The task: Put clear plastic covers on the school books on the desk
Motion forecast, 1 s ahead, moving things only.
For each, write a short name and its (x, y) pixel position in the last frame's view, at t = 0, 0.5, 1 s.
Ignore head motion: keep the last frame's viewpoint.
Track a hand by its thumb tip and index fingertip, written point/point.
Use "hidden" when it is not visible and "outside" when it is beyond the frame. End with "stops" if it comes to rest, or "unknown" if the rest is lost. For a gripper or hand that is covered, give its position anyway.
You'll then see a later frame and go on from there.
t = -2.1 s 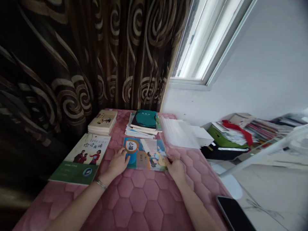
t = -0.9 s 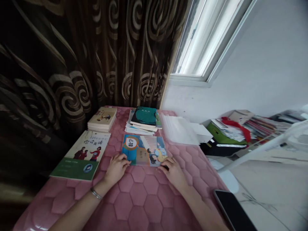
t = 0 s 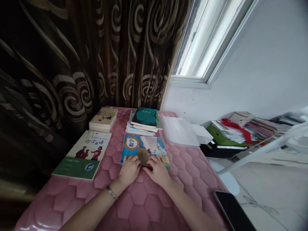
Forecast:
left hand: (138, 166)/(140, 166) (128, 164)/(133, 164) (118, 164)/(129, 164)
right hand: (145, 167)/(147, 166) (151, 165)/(149, 166) (168, 166)/(162, 167)

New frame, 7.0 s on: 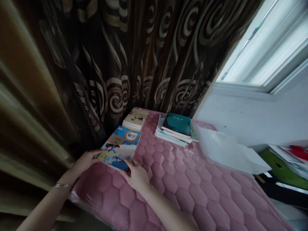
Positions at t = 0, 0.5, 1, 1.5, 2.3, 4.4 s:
clear plastic book cover: hidden hidden hidden (220, 143) (204, 167) (167, 173)
left hand: (100, 160)/(104, 151) (99, 161)/(105, 150) (156, 165)/(159, 158) (159, 162)/(160, 156) (158, 159)/(160, 156) (139, 150)/(140, 147)
right hand: (122, 168)/(125, 157) (121, 174)/(123, 161) (172, 171)/(167, 164) (218, 153)/(217, 149) (191, 171)/(184, 168) (209, 176)/(208, 179)

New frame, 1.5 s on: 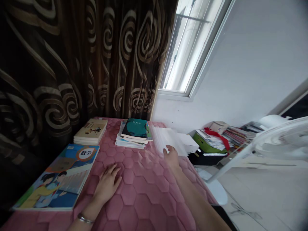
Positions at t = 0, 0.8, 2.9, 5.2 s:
dark teal book: (135, 128) (135, 128) (135, 128) (136, 137)
clear plastic book cover: (166, 141) (155, 167) (127, 185) (132, 189)
left hand: (119, 177)/(120, 169) (117, 174)/(120, 169) (93, 171)/(96, 166) (137, 208)/(139, 184)
right hand: (165, 150)/(165, 146) (145, 176)/(140, 174) (160, 174)/(160, 177) (143, 147)/(142, 147)

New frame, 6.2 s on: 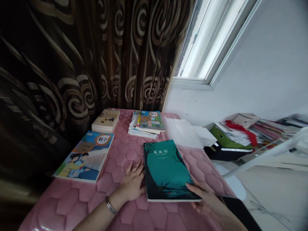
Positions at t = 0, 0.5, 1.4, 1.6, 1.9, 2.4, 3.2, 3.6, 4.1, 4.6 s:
dark teal book: (156, 145) (165, 170) stops
left hand: (147, 187)/(148, 172) (144, 185)/(146, 171) (144, 199)/(148, 173) (146, 201)/(150, 174) (148, 205)/(150, 176) (150, 210)/(149, 177) (149, 207)/(148, 178) (151, 195)/(153, 172) (151, 195)/(152, 172) (126, 169)/(126, 162)

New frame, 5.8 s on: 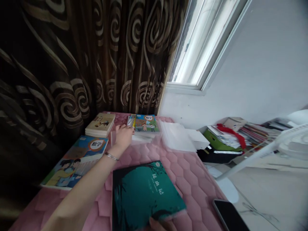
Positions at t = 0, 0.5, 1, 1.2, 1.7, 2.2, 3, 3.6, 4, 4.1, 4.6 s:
left hand: (131, 133)/(133, 135) (138, 129)/(140, 132) (138, 130)/(139, 132) (139, 130)/(139, 132) (132, 131)/(131, 129) (123, 137)/(122, 140) (118, 150)/(119, 147) (121, 182)/(121, 166) (122, 204)/(130, 188) (121, 217)/(132, 195) (119, 216)/(131, 196)

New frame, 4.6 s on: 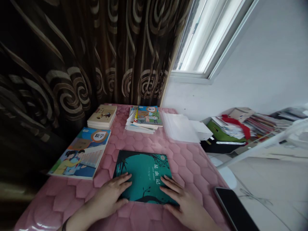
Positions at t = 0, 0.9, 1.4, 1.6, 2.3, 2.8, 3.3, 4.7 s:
dark teal book: (144, 175) (144, 175) (144, 175) (144, 177) (142, 170) stops
clear plastic book cover: (143, 152) (143, 152) (143, 152) (143, 152) (143, 152) (145, 143) hidden (144, 138)
left hand: (124, 201)/(135, 184) (123, 200)/(132, 186) (126, 191)/(130, 185) (121, 172)/(121, 172) (124, 143)/(124, 147) (121, 136)/(121, 137) unknown
right hand: (166, 205)/(158, 188) (165, 206)/(158, 194) (164, 197)/(157, 190) (167, 180)/(164, 179) (128, 158)/(125, 150) (127, 160)/(126, 151) stops

